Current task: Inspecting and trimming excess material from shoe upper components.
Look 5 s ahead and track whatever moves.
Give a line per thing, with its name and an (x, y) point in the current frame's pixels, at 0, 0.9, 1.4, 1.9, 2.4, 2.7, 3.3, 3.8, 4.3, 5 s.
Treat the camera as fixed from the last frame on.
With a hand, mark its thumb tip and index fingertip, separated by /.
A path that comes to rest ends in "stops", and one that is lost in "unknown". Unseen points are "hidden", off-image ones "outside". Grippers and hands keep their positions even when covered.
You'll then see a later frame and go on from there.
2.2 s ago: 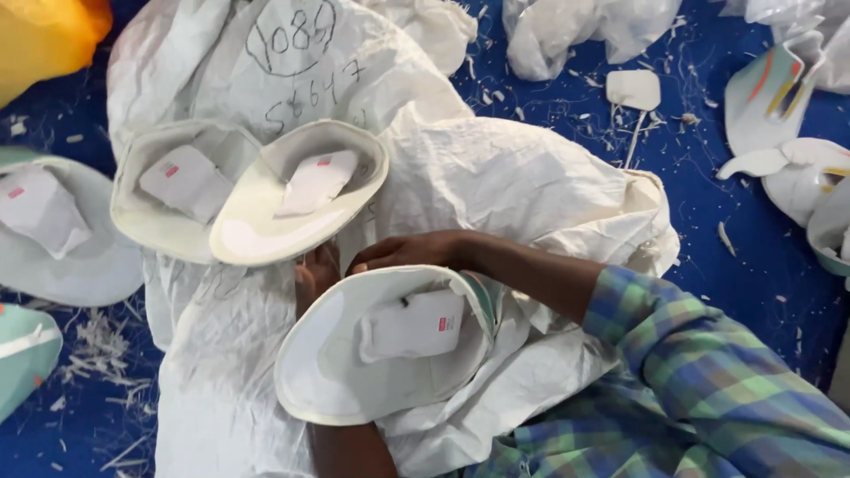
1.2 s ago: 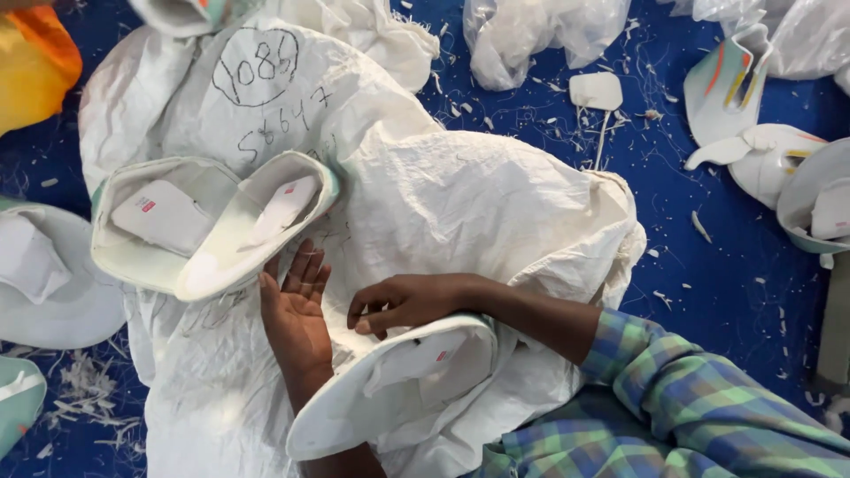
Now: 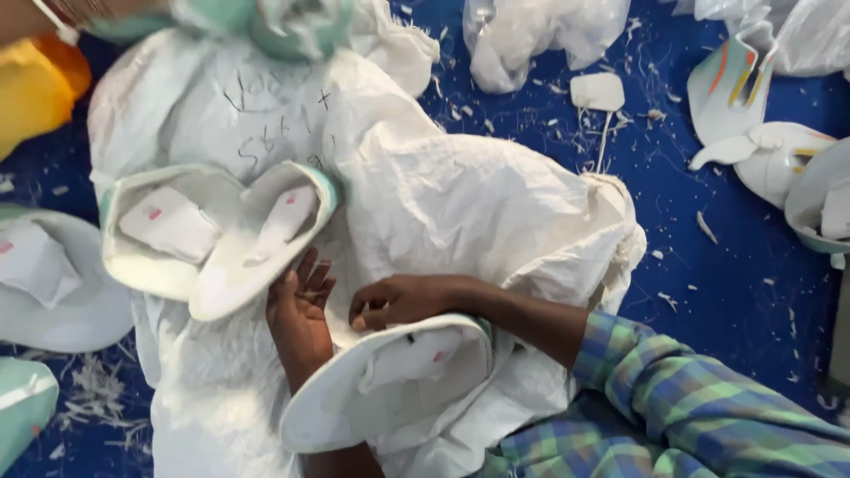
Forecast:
mint and white shoe upper: (390, 380) (389, 377) (370, 367) (352, 367) (343, 239) (333, 254) (357, 295) (357, 311) stops
small thread snips: hidden hidden hidden hidden hidden hidden (452, 291) (374, 267) (369, 272) (362, 279)
left hand: (287, 273)/(289, 251) (307, 268)/(330, 275) (285, 278)/(309, 277) (271, 275)/(273, 257) (242, 290)/(239, 269) (205, 303)/(159, 301) (364, 292)/(325, 273) (363, 284)/(344, 279) (355, 281)/(350, 282) (323, 281)/(325, 283)
right hand: (357, 320)/(354, 320) (359, 319)/(355, 320) (365, 288)/(353, 287) (397, 307)/(369, 280) (408, 182)/(406, 173) (393, 194)/(395, 191) (408, 244)/(404, 238) (373, 270)/(358, 248) (369, 281)/(363, 274) (370, 282)/(368, 273)

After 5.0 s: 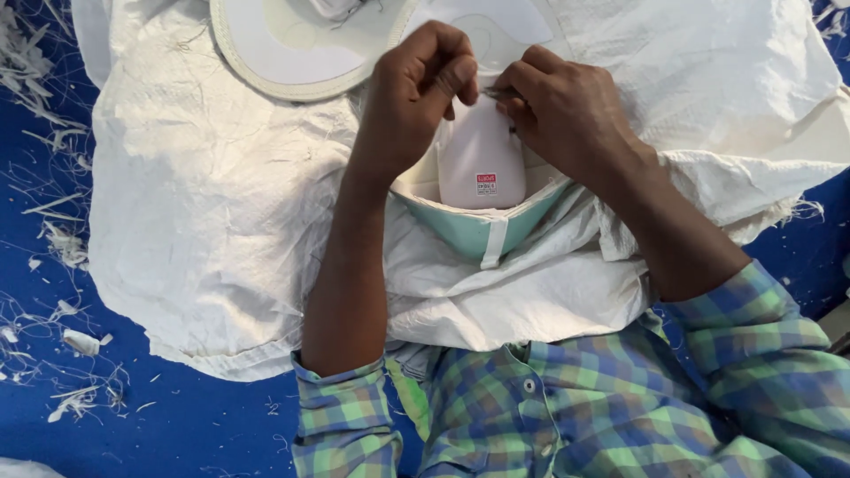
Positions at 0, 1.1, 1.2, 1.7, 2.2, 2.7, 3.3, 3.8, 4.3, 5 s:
small thread snips: (497, 93) hidden hidden (482, 90) (590, 65) (762, 27) (620, 104) (638, 110) (621, 130) (614, 141)
left hand: (473, 62)/(470, 67) (476, 76)/(474, 79) (478, 74)/(475, 74) (447, 87)/(443, 83) (475, 93)/(481, 87) (308, 2)/outside (442, 32)/(435, 17) (562, 100)/(547, 107) (579, 120)/(571, 123) (563, 92)/(555, 100)
right hand: (504, 103)/(510, 90) (502, 100)/(509, 82) (498, 98)/(505, 82) (484, 104)/(490, 81) (509, 96)/(506, 86) (662, 22)/outside (583, 124)/(587, 94) (609, 122)/(613, 78) (600, 150)/(584, 124) (598, 150)/(588, 130)

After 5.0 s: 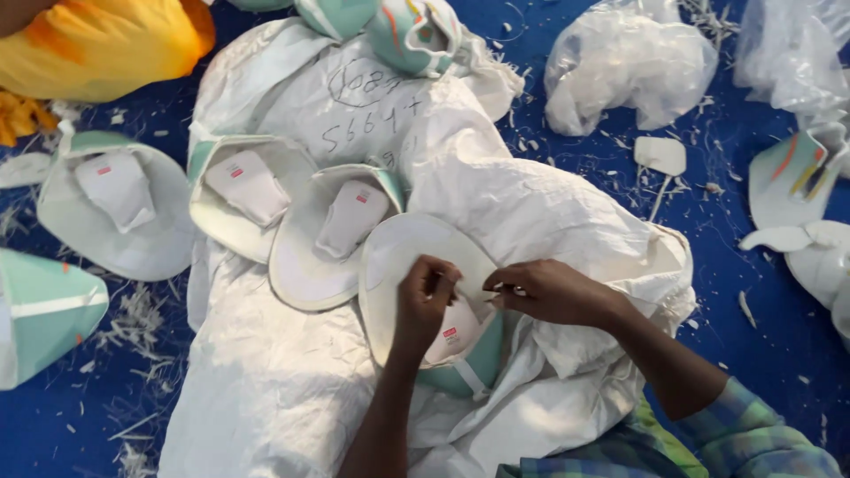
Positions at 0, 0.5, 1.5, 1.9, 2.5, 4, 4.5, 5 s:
small thread snips: (507, 291) (507, 285) hidden hidden hidden (508, 301) (501, 297) (482, 319)
left hand: (461, 273)/(460, 279) (492, 319)/(481, 317) (473, 321)/(466, 316) (479, 322)/(469, 320) (472, 324)/(460, 318) (468, 294)/(458, 307) (464, 333)/(458, 329) (459, 319)/(449, 323)
right hand: (499, 300)/(490, 289) (493, 303)/(486, 278) (492, 334)/(488, 319) (489, 337)/(488, 332) (496, 339)/(495, 335) (493, 318)/(479, 293) (490, 316)/(482, 291) (471, 336)/(470, 320)

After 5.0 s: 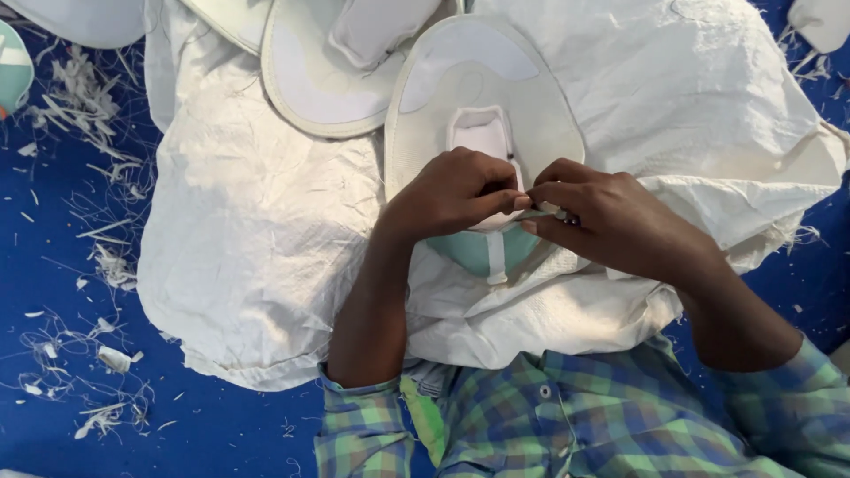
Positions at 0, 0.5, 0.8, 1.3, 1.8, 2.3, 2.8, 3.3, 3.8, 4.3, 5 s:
mint and white shoe upper: (483, 149) (482, 151) (486, 145) (547, 125) (515, 119) (519, 124) (522, 123) (503, 120) (495, 129) (541, 106) (516, 131)
small thread snips: (550, 212) (558, 218) (557, 214) (684, 142) (592, 165) (625, 129) (675, 106) (645, 160) (609, 179) (585, 204) (613, 175)
left hand: (524, 205)/(504, 203) (537, 210)/(519, 202) (388, 61)/(384, 55) (513, 184)/(503, 166) (545, 133)/(524, 125) (559, 165)/(544, 119) (529, 157)/(528, 153) (553, 184)/(550, 163) (547, 178)/(544, 179) (479, 80)/(448, 20) (536, 126)/(516, 130)
right hand: (530, 230)/(531, 208) (530, 227)/(534, 221) (534, 244)/(526, 198) (624, 170)/(638, 130) (579, 172)/(572, 122) (571, 150)/(575, 137) (657, 118)/(624, 94) (620, 180)/(616, 126) (582, 182)/(579, 160) (554, 221)/(558, 179) (572, 200)/(572, 133)

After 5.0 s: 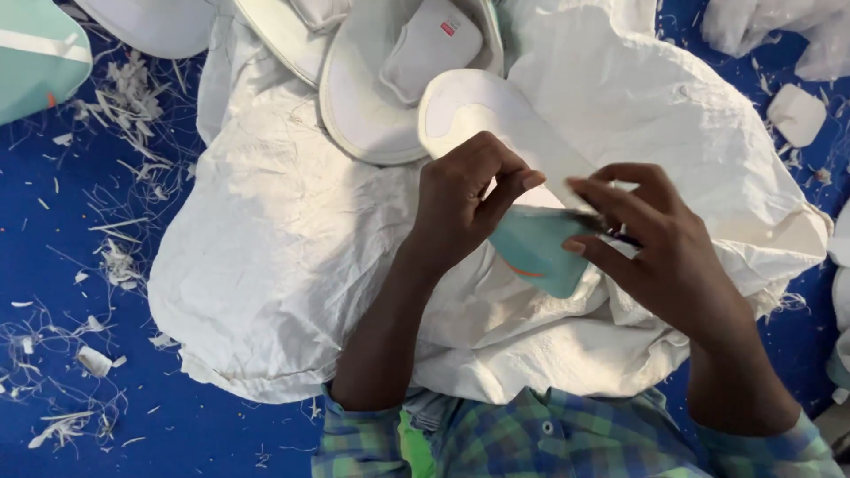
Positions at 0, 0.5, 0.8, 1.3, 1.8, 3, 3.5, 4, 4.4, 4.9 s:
mint and white shoe upper: (518, 183) (513, 185) (519, 178) (506, 191) (560, 156) (574, 225) (553, 231) (554, 229) (551, 235) (539, 195)
small thread snips: (600, 226) (562, 234) (530, 216) hidden hidden hidden hidden (641, 178) (618, 173) (604, 212)
left hand: (538, 179)/(521, 181) (545, 193)/(534, 192) (545, 190)/(531, 191) (464, 164)/(460, 174) (337, 137)/(348, 152) (627, 233)/(615, 143) (600, 142)/(587, 143) (584, 141)/(577, 130) (582, 145)/(573, 137) (547, 105)/(538, 110)
right hand: (565, 245)/(567, 189) (535, 242)/(538, 207) (535, 236)/(535, 213) (514, 278)/(526, 238) (590, 241)/(618, 202) (644, 172)/(621, 183) (629, 184)/(615, 199) (614, 183)/(609, 145) (601, 176)/(602, 156) (587, 228)/(596, 190)

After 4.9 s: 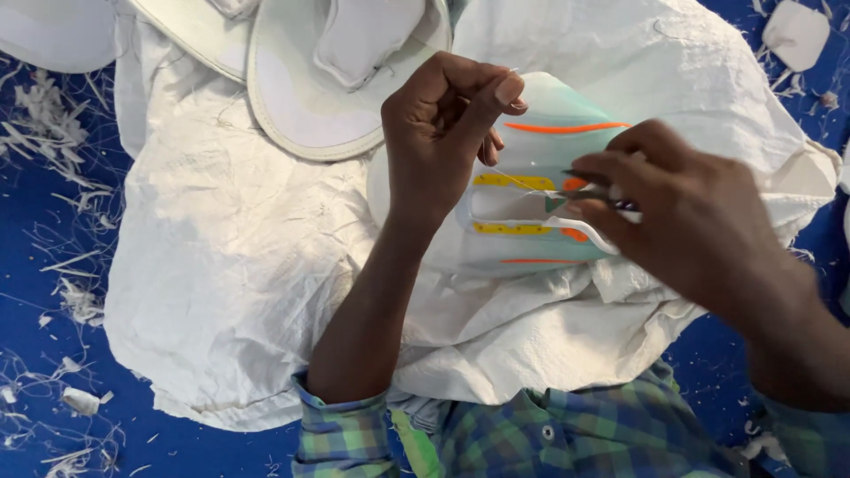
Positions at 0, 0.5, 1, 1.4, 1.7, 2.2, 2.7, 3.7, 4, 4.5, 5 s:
mint and white shoe upper: (518, 179) (512, 177) (531, 167) (462, 200) (457, 199) (446, 205) (446, 209) (436, 204) (445, 199) (436, 210) (446, 204)
small thread snips: (591, 193) (573, 200) (605, 223) (559, 213) (526, 207) (471, 196) (456, 197) (543, 198) (485, 235) (475, 246) (487, 237)
left hand: (508, 83)/(501, 89) (432, 55)/(408, 41) (481, 115)/(458, 55) (422, 252)/(371, 215) (458, 227)/(418, 195) (427, 198)/(421, 198) (427, 202)/(418, 203) (471, 243)/(466, 243) (446, 231)/(438, 228) (451, 239)/(442, 236) (405, 242)/(388, 222)
right hand: (573, 212)/(580, 168) (560, 219)/(570, 193) (580, 232)/(586, 176) (526, 162)/(508, 144) (510, 172)/(483, 151) (478, 213)/(464, 174) (464, 217)/(448, 183) (532, 214)/(533, 178) (483, 255)/(479, 227) (475, 260)/(474, 240) (481, 253)/(482, 231)

